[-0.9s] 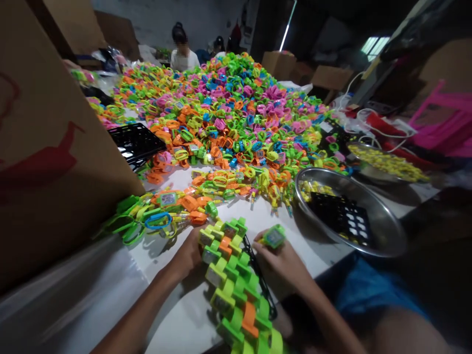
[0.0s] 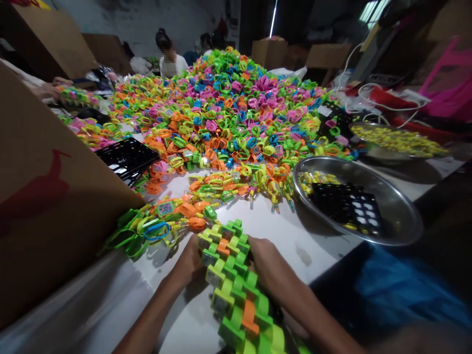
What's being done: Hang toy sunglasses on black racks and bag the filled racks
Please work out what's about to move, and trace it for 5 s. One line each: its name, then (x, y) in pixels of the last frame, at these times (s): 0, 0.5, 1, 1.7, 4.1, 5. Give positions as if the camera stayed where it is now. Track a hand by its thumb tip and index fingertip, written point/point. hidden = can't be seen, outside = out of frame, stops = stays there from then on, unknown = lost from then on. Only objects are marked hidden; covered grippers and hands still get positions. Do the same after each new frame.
pink plastic toy: hidden hidden (251, 211) (273, 249) (256, 258) (254, 259)
green plastic toy: hidden hidden hidden hidden (278, 225) (282, 273)
left hand: (228, 262)/(224, 249) (227, 266)/(226, 249) (224, 257)/(225, 250) (224, 260)/(218, 240) (220, 248)/(226, 246) (225, 266)/(221, 237)
right hand: (246, 262)/(236, 258) (248, 198)/(253, 201) (251, 220)/(260, 228) (247, 259)/(252, 258) (257, 235)/(267, 240) (258, 289)/(260, 282)

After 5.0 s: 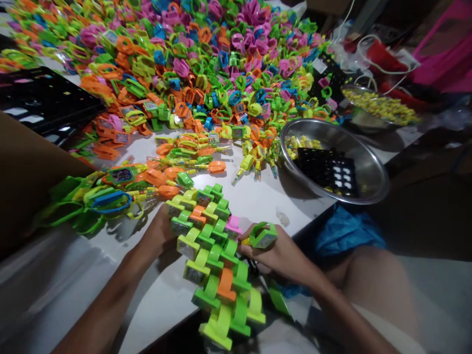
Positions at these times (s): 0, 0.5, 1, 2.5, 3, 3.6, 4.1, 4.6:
black rack filled with colorful toys: (214, 261) (213, 261) (215, 261) (210, 251) (214, 257) (210, 261) (213, 254) (216, 245)
pink plastic toy: (234, 226) (234, 227) hidden (222, 220) (225, 224) (230, 231) (230, 226) (230, 216)
green plastic toy: (263, 236) (251, 244) (244, 248) (233, 244) hidden hidden hidden hidden
yellow-green plastic toy: hidden hidden hidden (251, 263) (251, 269) (251, 279) (252, 270) (253, 253)
right hand: (238, 253)/(240, 246) (246, 258)/(242, 260) (240, 258)/(227, 254) (250, 271)/(252, 276) (252, 279)/(241, 272) (230, 255)/(227, 227) (254, 172)/(258, 173) (258, 169)/(261, 178)

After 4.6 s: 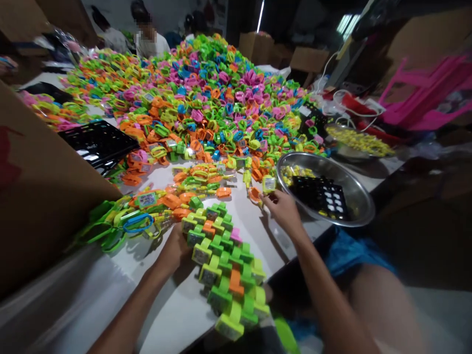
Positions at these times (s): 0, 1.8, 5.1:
pink plastic toy: (236, 236) hidden (239, 262)
orange plastic toy: (255, 196) (266, 229) (234, 225)
right hand: (259, 195)/(261, 203) (245, 230)/(247, 234) unknown

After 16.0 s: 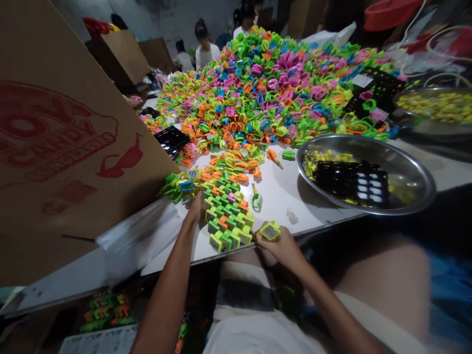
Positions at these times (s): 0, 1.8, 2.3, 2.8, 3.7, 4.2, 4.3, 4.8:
black rack filled with colorful toys: (227, 213) (214, 221) stops
clear plastic bag: hidden (122, 236) (140, 224) (177, 197) (226, 216) (221, 222) (221, 222) (215, 175)
left hand: (210, 186)/(213, 191) (109, 212)/(110, 216) unknown

